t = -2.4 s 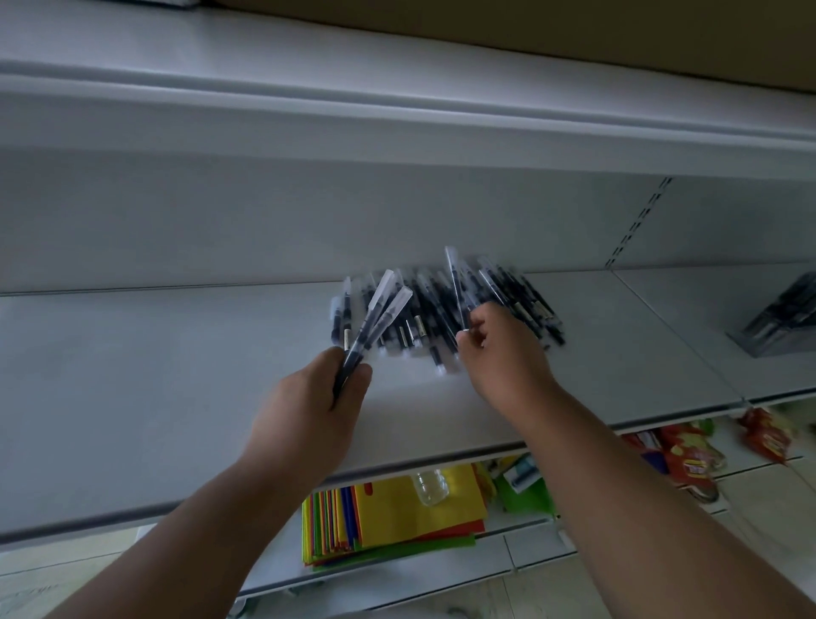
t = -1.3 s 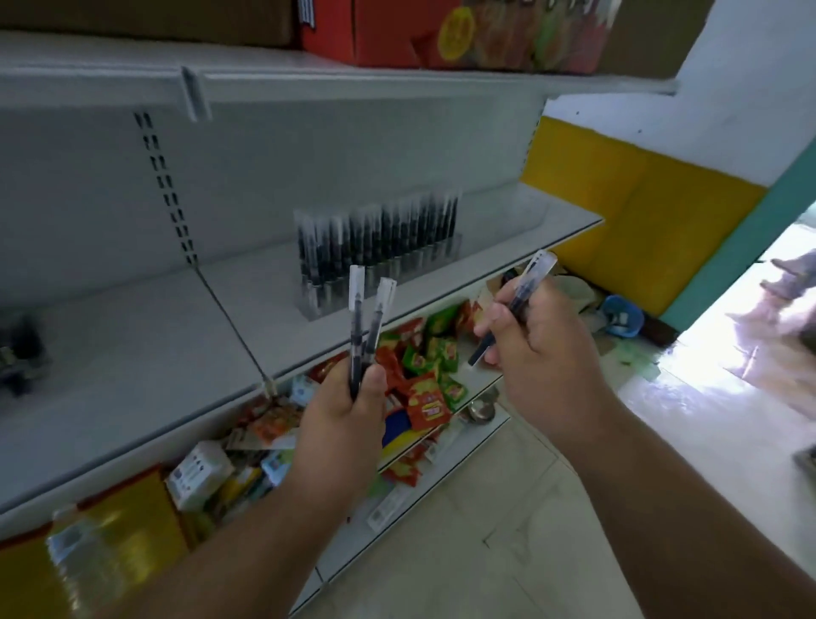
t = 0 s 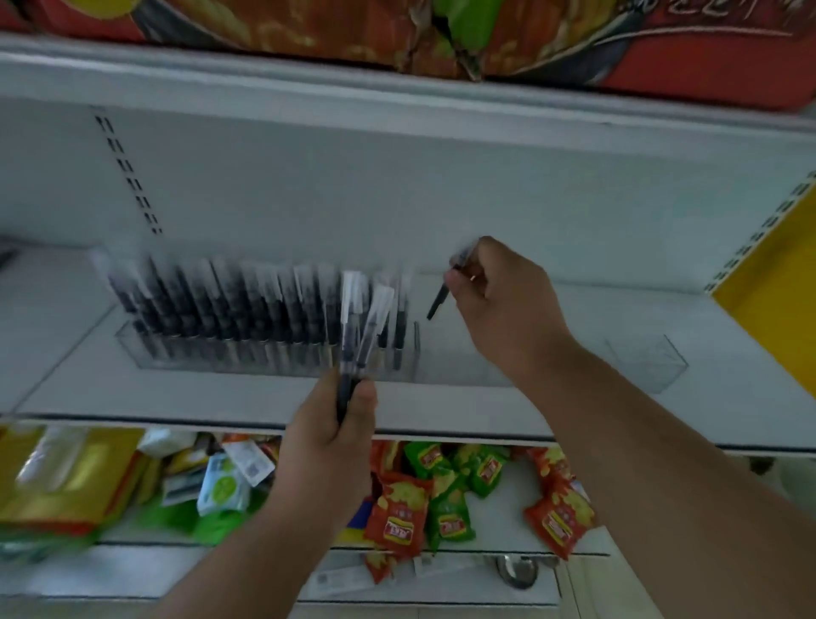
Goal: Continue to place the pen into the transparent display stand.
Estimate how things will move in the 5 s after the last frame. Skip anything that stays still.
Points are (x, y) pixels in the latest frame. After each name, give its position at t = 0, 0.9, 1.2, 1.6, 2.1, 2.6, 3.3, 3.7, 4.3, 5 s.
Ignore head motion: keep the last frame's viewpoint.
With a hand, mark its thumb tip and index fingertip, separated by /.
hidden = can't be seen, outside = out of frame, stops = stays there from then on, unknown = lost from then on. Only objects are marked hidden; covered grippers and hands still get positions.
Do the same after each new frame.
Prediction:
black pen with clear cap: (449, 283) (442, 272) (447, 275) (451, 277) (443, 279) (438, 305) stops
black pen with clear cap: (370, 336) (366, 332) (361, 339) (368, 343) (360, 344) (362, 347) (487, 278) (448, 313) (452, 310) (456, 306)
black pen with clear cap: (349, 334) (345, 331) (340, 339) (347, 341) (340, 345) (340, 346) (370, 351) (358, 354) (430, 346) (475, 302)
left hand: (364, 380)/(369, 413) (359, 375)/(359, 410) (355, 381)/(357, 416) (359, 387)/(363, 419) (351, 389)/(356, 418) (352, 389)/(357, 419) (377, 391)/(389, 421) (364, 396)/(376, 429) (433, 380)/(439, 412) (447, 394)/(436, 358)
right hand: (451, 268)/(455, 272) (440, 260)/(446, 263) (446, 264)/(445, 264) (447, 280)/(452, 274) (437, 277)/(447, 275) (422, 310)/(449, 308) (500, 257)/(505, 277) (450, 292)/(463, 304) (427, 306)/(440, 330) (479, 273)/(480, 284)

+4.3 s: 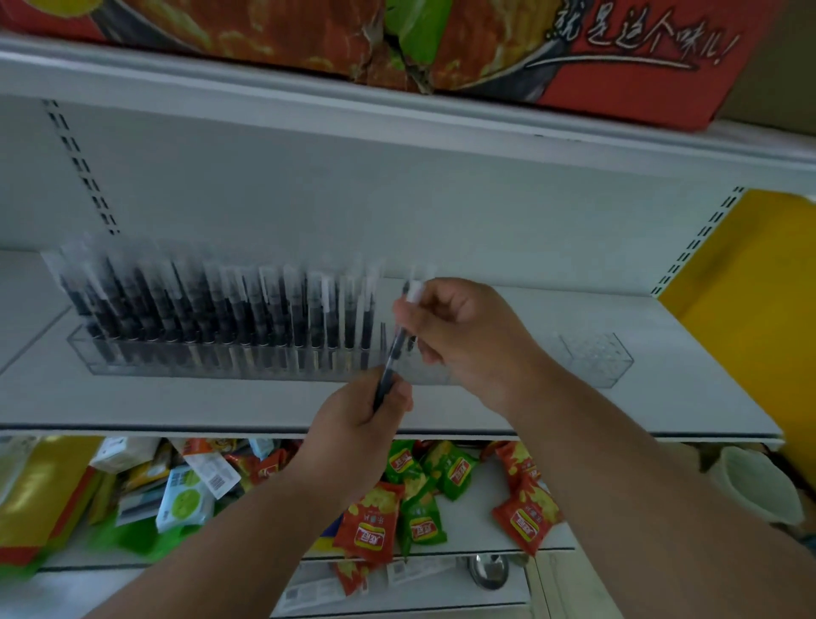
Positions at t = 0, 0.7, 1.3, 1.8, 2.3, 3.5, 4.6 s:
black pen with clear cap: (396, 345) (440, 303) (436, 311) stops
left hand: (399, 378)/(405, 409) (413, 392)/(404, 358) (411, 396)/(405, 351) (346, 477)/(333, 447) outside outside outside
right hand: (392, 306)/(405, 329) (444, 275)/(445, 285) (447, 301)/(459, 268) (385, 378)/(384, 344) outside outside outside

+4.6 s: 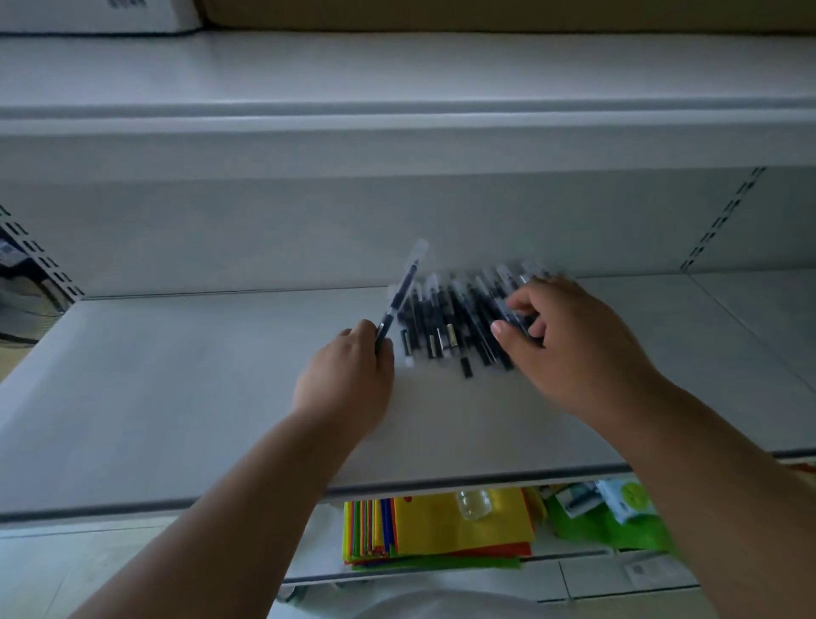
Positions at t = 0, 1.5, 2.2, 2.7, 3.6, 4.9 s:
black pen with clear cap: hidden (602, 359) outside outside outside outside
black pen with clear cap: (402, 294) (606, 340) outside outside outside outside
left hand: (379, 331)/(370, 355) (596, 387)/(604, 423) outside outside outside outside
right hand: (496, 323)/(510, 306) (770, 375)/(769, 371) outside outside outside outside

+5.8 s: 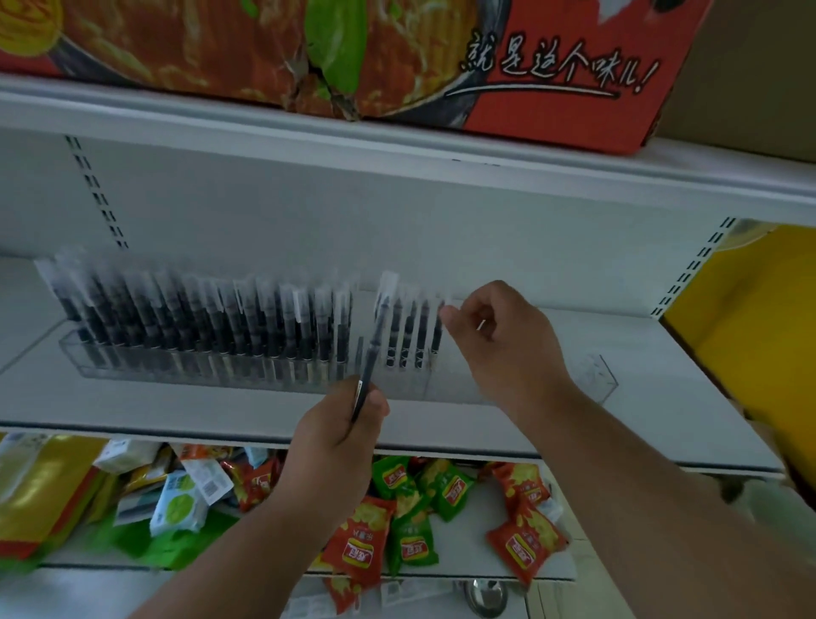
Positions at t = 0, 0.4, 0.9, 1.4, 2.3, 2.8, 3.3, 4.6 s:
black pen with clear cap: (374, 346) (480, 329) (456, 333) stops
left hand: (374, 389)/(386, 416) (420, 393)/(417, 397) (420, 393)/(415, 365) (413, 401)/(412, 358) outside outside outside outside
right hand: (443, 309)/(461, 319) (504, 295)/(497, 316) (457, 315)/(461, 322) (455, 344)/(469, 324) outside outside outside outside

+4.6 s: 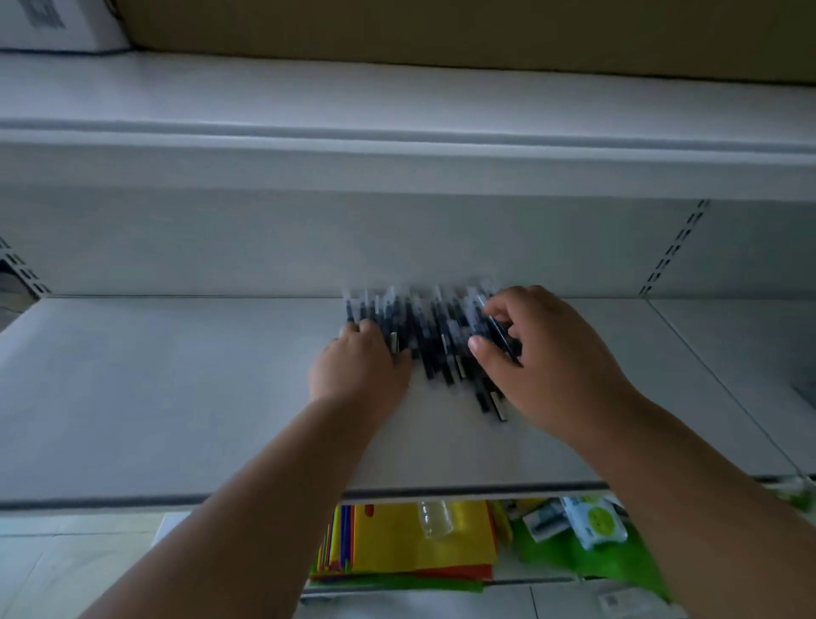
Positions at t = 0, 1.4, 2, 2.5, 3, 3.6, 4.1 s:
black pen with clear cap: hidden (527, 333) outside outside outside outside outside
black pen with clear cap: hidden (428, 348) outside outside outside outside outside
black pen with clear cap: hidden (420, 337) outside outside outside outside outside
left hand: (404, 345)/(369, 335) (418, 399)/(420, 429) outside outside outside outside outside
right hand: (474, 339)/(485, 314) (516, 377)/(527, 373) outside outside outside outside outside

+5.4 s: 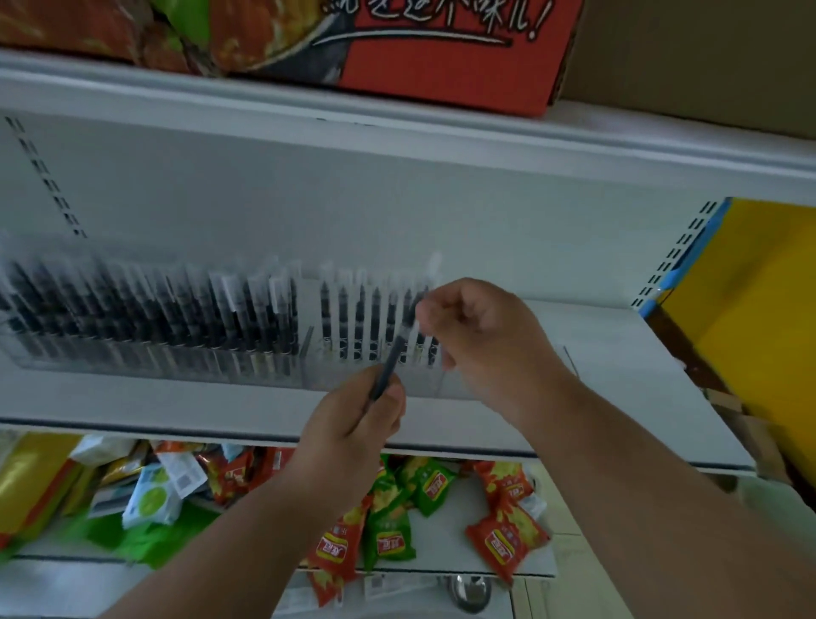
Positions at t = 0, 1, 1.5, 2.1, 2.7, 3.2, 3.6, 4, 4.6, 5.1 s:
black pen with clear cap: (398, 347) (462, 296) (454, 330) (448, 330) hidden hidden hidden hidden hidden hidden
left hand: (397, 390)/(396, 420) (399, 396)/(402, 356) (399, 397)/(403, 357) (401, 418)/(402, 358) (101, 559)/(107, 512) outside outside outside outside outside
right hand: (418, 300)/(424, 319) (467, 276)/(465, 279) (451, 317)/(464, 329) (472, 370)/(494, 336) (163, 430)/(196, 362) outside outside outside outside outside

